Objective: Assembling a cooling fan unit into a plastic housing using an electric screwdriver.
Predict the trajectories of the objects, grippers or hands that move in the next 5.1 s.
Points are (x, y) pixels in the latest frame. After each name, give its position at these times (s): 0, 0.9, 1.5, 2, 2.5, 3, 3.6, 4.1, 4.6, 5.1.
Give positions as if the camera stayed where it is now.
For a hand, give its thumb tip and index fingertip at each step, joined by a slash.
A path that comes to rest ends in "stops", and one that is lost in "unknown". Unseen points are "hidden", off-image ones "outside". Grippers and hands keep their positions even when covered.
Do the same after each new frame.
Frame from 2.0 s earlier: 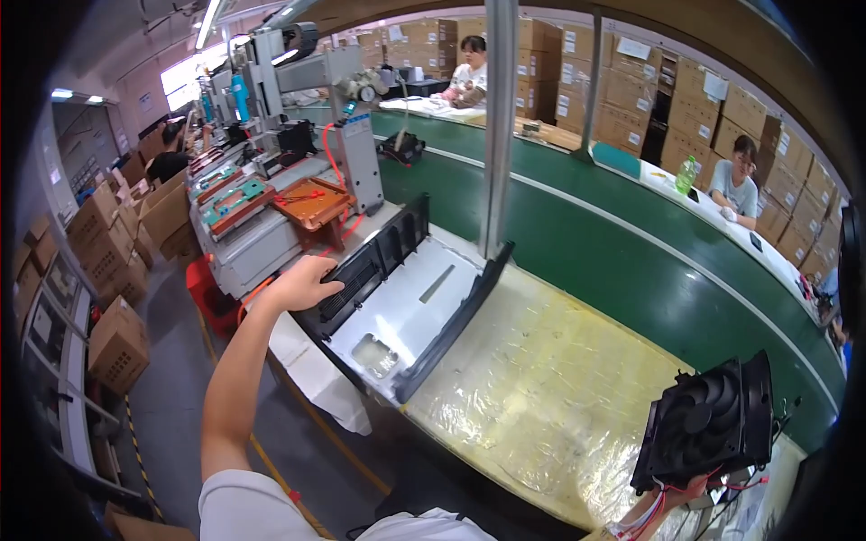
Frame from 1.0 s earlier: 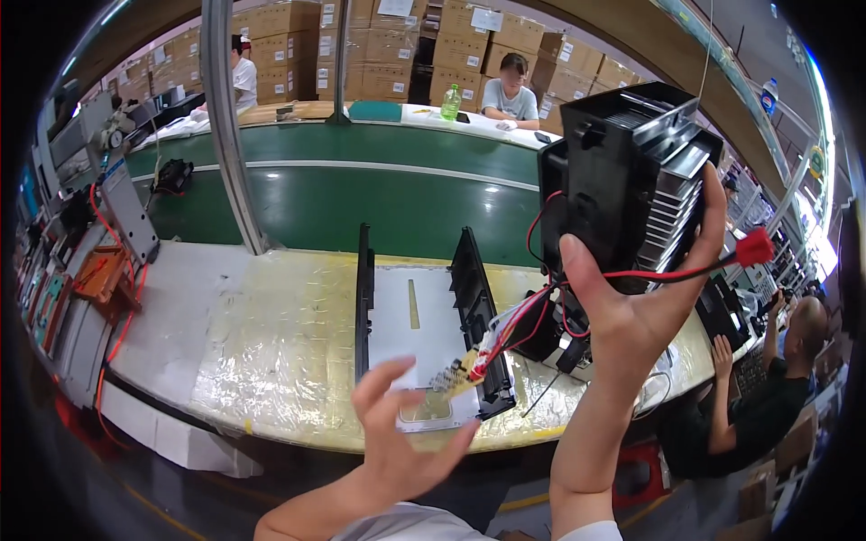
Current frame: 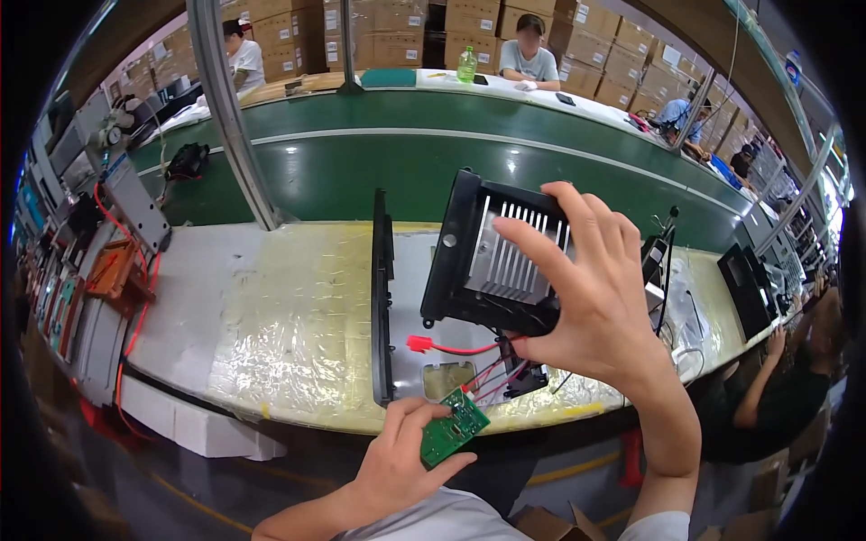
black cooling fan unit with heatsink: (501, 257) (424, 290) (433, 290) stops
small green and tan circuit board: (453, 427) (448, 381) (450, 393) (451, 395) (446, 393) (462, 400) (457, 398) (458, 396) (457, 395) (458, 386)
black electric screwdriver: (652, 270) (652, 270) (636, 295) (790, 298) (721, 256) (796, 375) (591, 330) (577, 291) (788, 309) (724, 268)
left hand: (459, 448)/(447, 416) (440, 410)/(446, 379) (446, 434)/(453, 403) (430, 437)/(438, 407) (427, 433)/(434, 404) (460, 438)/(467, 409) (479, 428)/(483, 401) (475, 427)/(480, 401) (451, 429)/(457, 402) (441, 437)/(439, 403)
right hand: (533, 328)/(506, 231) (441, 329)/(393, 286) (642, 309)/(634, 303) (776, 283)/(787, 241) (684, 261)/(725, 220) (812, 354)/(817, 272) (523, 330)/(601, 266) (493, 320)/(559, 255) (756, 279)/(765, 260) (690, 268)/(722, 241)

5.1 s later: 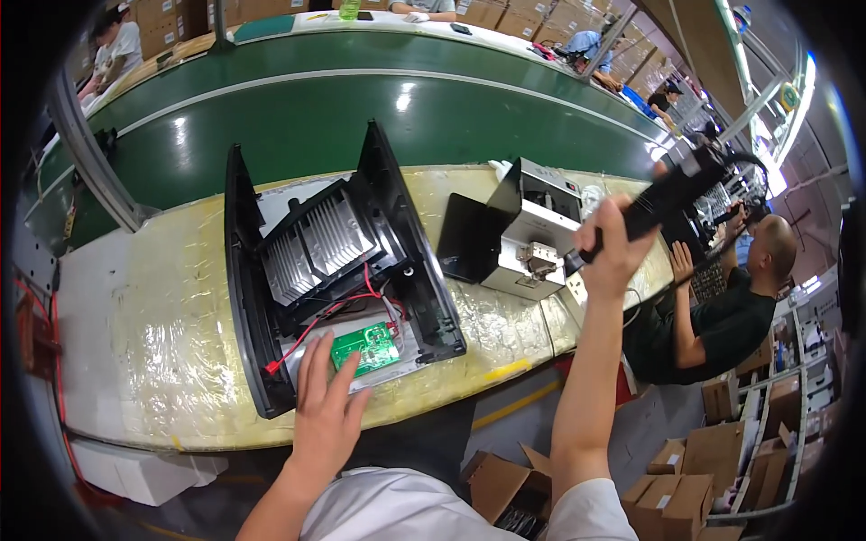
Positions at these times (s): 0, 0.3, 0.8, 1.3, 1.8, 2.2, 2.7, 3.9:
black electric screwdriver: (649, 207) (744, 343) (500, 258) (466, 239) (715, 246) (648, 197) (688, 233) (698, 264)
left hand: (367, 394)/(356, 360) (386, 418)/(375, 378) (398, 411)/(388, 375) (393, 410)/(384, 374) (375, 424)/(362, 379) (363, 424)/(349, 379) (371, 419)/(358, 374) (381, 400)/(366, 356)
right hand: (610, 204)/(645, 179) (737, 320)/(751, 270) (379, 283)/(486, 178) (353, 280)/(410, 197) (674, 215)/(687, 205) (606, 196)/(650, 161) (647, 215)/(670, 194) (672, 246)/(677, 204)

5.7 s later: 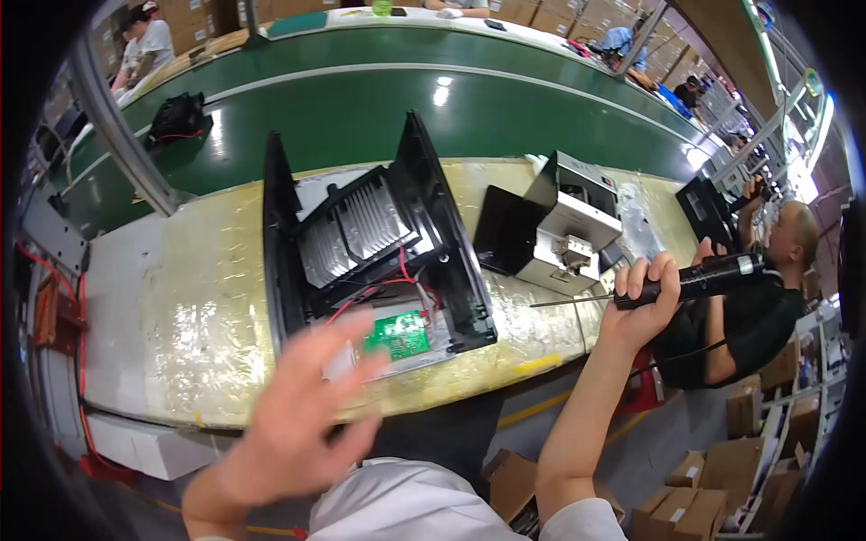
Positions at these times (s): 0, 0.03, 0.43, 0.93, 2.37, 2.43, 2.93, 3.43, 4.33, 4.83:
black and white plastic housing: (372, 257) (372, 257) (372, 257) (352, 258) (360, 248) (358, 247) (361, 244) (357, 249) (349, 250) (390, 97)
black cooling fan unit with heatsink: (357, 233) (357, 233) (359, 223) (360, 227) (376, 259) (376, 261) (359, 273) (351, 277) (352, 272) (390, 89)
small green and tan circuit board: (396, 337) (396, 337) (396, 337) (396, 337) (396, 337) (396, 337) (396, 337) (396, 337) (378, 346) (396, 135)
black electric screwdriver: (687, 281) (684, 282) (626, 243) stops
left hand: (369, 403)/(376, 340) (363, 378)/(369, 304) (364, 279)/(347, 167) (375, 279)/(356, 164) (388, 314)/(397, 207) (386, 312)/(396, 209) (300, 251)/(274, 199) (294, 254)/(270, 202) (292, 378)/(261, 317) (328, 224)/(315, 205)
right hand: (672, 266)/(685, 245) (666, 266)/(688, 242) (621, 308)/(651, 297) (457, 291)/(465, 227) (472, 267)/(473, 223) (474, 267)/(474, 222) (371, 318)/(313, 238) (377, 320)/(310, 241) (449, 302)/(449, 257) (416, 166)/(407, 157)

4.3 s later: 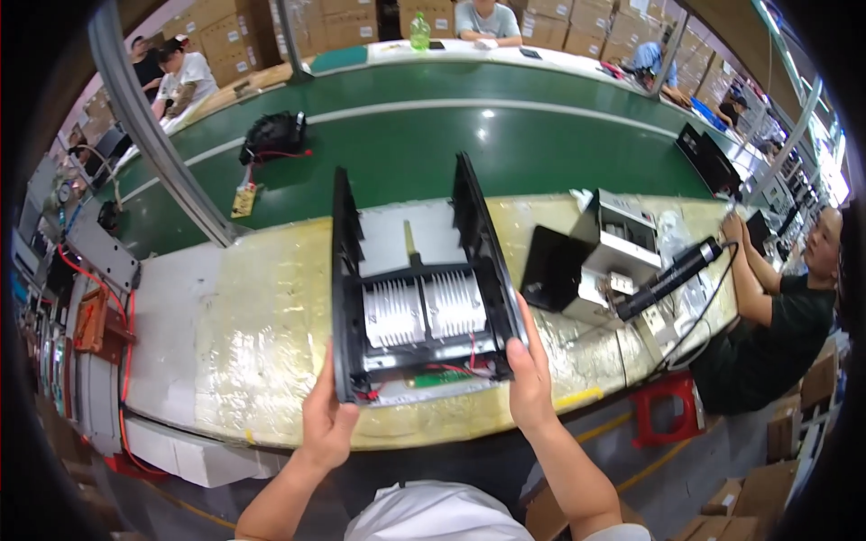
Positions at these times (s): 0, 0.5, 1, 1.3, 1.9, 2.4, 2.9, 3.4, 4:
black and white plastic housing: (422, 291) (455, 139) stops
black cooling fan unit with heatsink: (424, 311) (455, 131) stops
small green and tan circuit board: (442, 379) (463, 177) stops
left hand: (355, 403)/(328, 344) (396, 259)/(383, 239) (407, 271)/(414, 263) (411, 270)/(416, 260) (386, 282)/(391, 275) (357, 275)/(357, 271) (360, 273)/(363, 275) stops
right hand: (511, 340)/(512, 296) (482, 207)/(473, 198) (426, 266)/(420, 271) (419, 270)/(417, 269) (394, 283)/(392, 281) (366, 281)/(361, 281) (367, 281)/(361, 286) stops

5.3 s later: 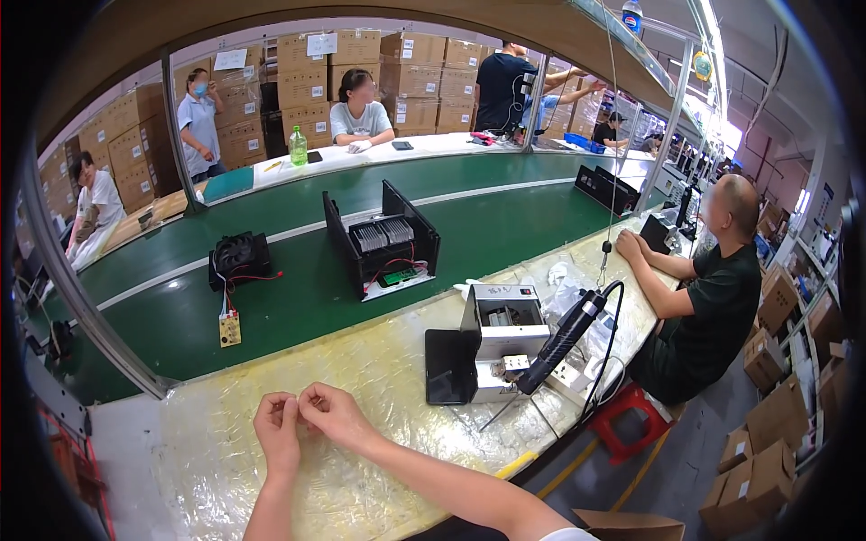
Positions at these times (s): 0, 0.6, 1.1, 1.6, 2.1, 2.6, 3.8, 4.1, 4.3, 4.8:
left hand: (293, 400)/(292, 399) (291, 403)/(290, 402) (290, 406)/(290, 407) (302, 406)/(305, 404) (306, 420)/(305, 420) (303, 422)/(302, 422) (314, 424)/(305, 418) (298, 418)/(292, 408) (287, 411)/(276, 395) (292, 419)/(276, 408)
right hand: (299, 405)/(300, 409) (299, 402)/(298, 395) (297, 404)/(296, 399) (319, 415)/(325, 402) (319, 433)/(335, 433) (319, 434)/(325, 432) (333, 422)/(337, 416) (330, 424)/(328, 416) (332, 421)/(328, 410) (320, 427)/(314, 415)

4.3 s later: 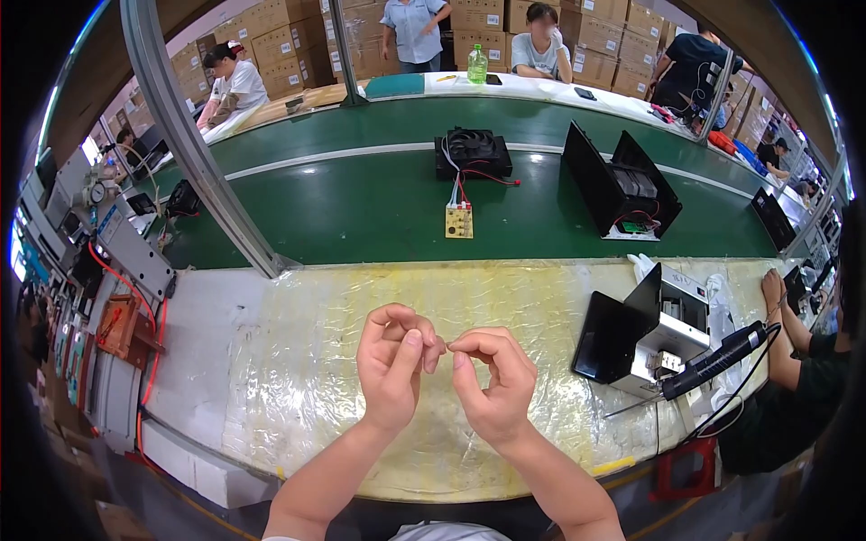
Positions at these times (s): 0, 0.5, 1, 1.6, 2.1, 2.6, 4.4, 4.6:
black cooling fan unit with heatsink: (472, 154) (472, 154) (472, 154) (472, 154) (472, 154) (450, 164) hidden (248, 237)
left hand: (415, 332)/(409, 311) (417, 342)/(403, 324) (434, 356)/(414, 339) (431, 356)/(416, 342) (379, 315)/(373, 304) (439, 182)/(418, 157) unknown
right hand: (457, 356)/(460, 344) (443, 359)/(443, 345) (444, 362)/(448, 354) (448, 364)/(455, 361) (404, 345)/(407, 354) (357, 348)/(362, 355) (385, 262)/(385, 272) (410, 264)/(410, 274)

